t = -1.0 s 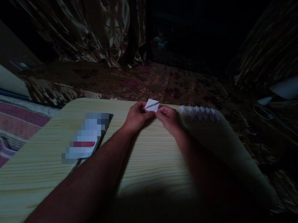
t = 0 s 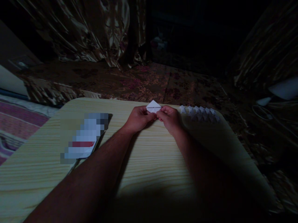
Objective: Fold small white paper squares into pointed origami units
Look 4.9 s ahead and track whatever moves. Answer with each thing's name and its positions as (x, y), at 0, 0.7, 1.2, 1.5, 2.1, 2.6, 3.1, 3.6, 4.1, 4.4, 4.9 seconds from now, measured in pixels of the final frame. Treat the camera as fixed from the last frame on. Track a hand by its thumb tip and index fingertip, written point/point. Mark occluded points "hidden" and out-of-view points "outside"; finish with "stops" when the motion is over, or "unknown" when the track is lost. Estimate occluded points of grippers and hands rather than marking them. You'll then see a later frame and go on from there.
folded white paper square: (154, 107) (154, 108) (154, 108) (154, 109) (155, 110) (152, 107) (151, 112) (150, 114) (150, 116) (151, 117) (153, 117)
left hand: (157, 115)/(155, 117) (157, 117)/(156, 117) (157, 119)/(158, 118) (156, 119)/(157, 118) (157, 120)/(156, 119) (155, 116)/(153, 117) (149, 107)/(149, 109) (151, 108)/(150, 105) (151, 109)/(152, 108) (152, 111)/(153, 108) (155, 115)/(155, 108)
right hand: (158, 113)/(159, 114) (156, 114)/(156, 113) (156, 113)/(155, 113) (156, 114)/(155, 113) (155, 113)/(153, 113) (155, 113)/(158, 116) (154, 115)/(157, 116) (157, 111)/(157, 109) (154, 115)/(153, 112) (155, 113)/(155, 113) (155, 110)/(156, 112)

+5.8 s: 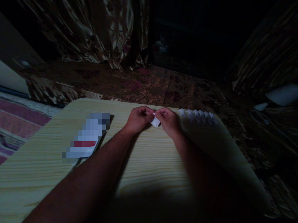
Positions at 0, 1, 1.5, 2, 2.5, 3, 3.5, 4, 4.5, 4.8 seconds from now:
left hand: (156, 116)/(154, 114) (155, 115)/(154, 114) (153, 113)/(152, 111) (152, 113)/(151, 110) (152, 113)/(150, 111) (151, 112)/(150, 110) (152, 113)/(150, 111) (153, 114)/(153, 116) stops

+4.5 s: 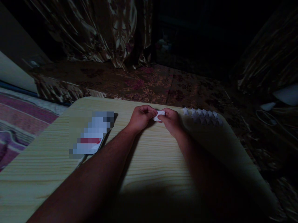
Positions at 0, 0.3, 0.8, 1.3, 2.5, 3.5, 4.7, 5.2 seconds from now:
folded white paper square: (159, 115) (160, 115) (160, 116) (160, 116) (159, 116) (162, 112) (155, 110) (154, 109)

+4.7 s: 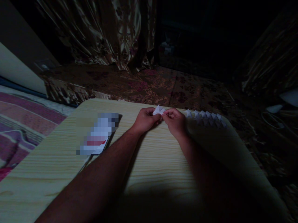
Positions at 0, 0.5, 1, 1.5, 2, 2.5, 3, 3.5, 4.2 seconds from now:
left hand: (162, 116)/(160, 117) (161, 114)/(160, 115) (161, 113)/(160, 114) stops

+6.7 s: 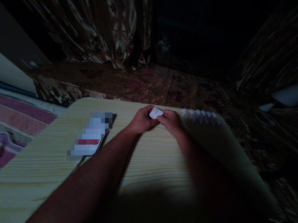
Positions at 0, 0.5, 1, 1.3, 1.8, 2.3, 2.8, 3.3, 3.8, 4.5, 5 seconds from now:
left hand: (160, 121)/(158, 114) (159, 121)/(157, 113) (158, 120)/(156, 112) (158, 120)/(156, 112) (159, 120)/(156, 112) (158, 117)/(154, 112) (160, 119)/(157, 115) (161, 119)/(158, 113) (160, 118)/(158, 112) (161, 118)/(158, 112) (159, 115)/(158, 113)

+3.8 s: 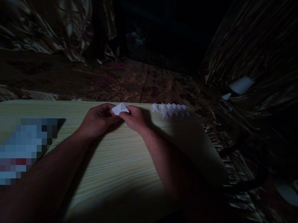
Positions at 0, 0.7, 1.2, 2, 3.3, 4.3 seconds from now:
folded white paper square: (120, 109) (119, 110) (118, 114) (115, 118) (111, 123) (116, 127)
left hand: (121, 118)/(119, 112) (121, 118)/(119, 112) (117, 115)/(118, 113) (117, 117)/(116, 110) (114, 119)/(114, 115) (118, 124)/(117, 115)
right hand: (120, 114)/(123, 116) (120, 114)/(123, 117) (118, 118)/(121, 120) (120, 113)/(122, 113) (115, 120)/(117, 118) (117, 119)/(120, 119)

